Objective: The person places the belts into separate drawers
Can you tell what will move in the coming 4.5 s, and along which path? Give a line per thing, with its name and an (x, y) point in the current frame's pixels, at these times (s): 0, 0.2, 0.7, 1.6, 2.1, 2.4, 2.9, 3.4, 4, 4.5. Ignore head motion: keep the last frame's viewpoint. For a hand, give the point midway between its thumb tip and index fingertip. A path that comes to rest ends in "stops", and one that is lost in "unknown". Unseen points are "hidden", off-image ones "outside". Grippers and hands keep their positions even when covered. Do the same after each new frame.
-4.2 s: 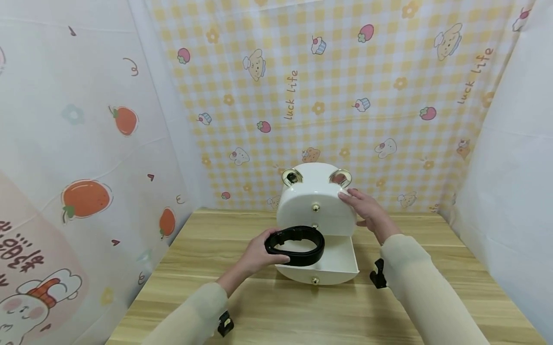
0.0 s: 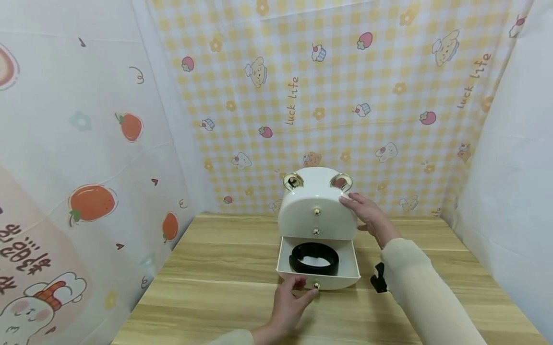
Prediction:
white drawer with gold knob: (318, 271) (318, 271) (317, 271) (319, 263) (317, 256) (317, 252) (317, 250) (317, 249) (316, 247) (317, 254)
left hand: (310, 288) (312, 289) (315, 290) (317, 279) (316, 267) (316, 262) (316, 258) (316, 257) (314, 256) (315, 264)

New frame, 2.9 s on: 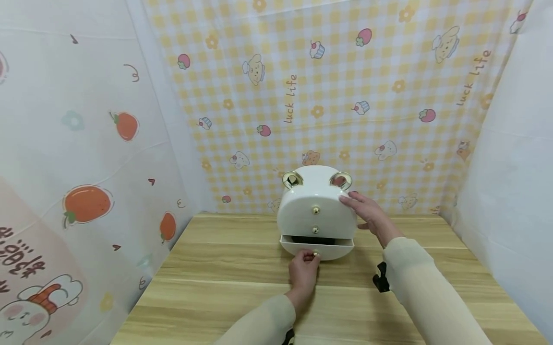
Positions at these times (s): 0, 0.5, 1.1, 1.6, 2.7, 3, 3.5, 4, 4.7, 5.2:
left hand: (315, 258) (316, 257) (314, 256) (315, 263) (308, 242) (311, 243) (310, 245) (310, 258) (314, 263) (314, 259)

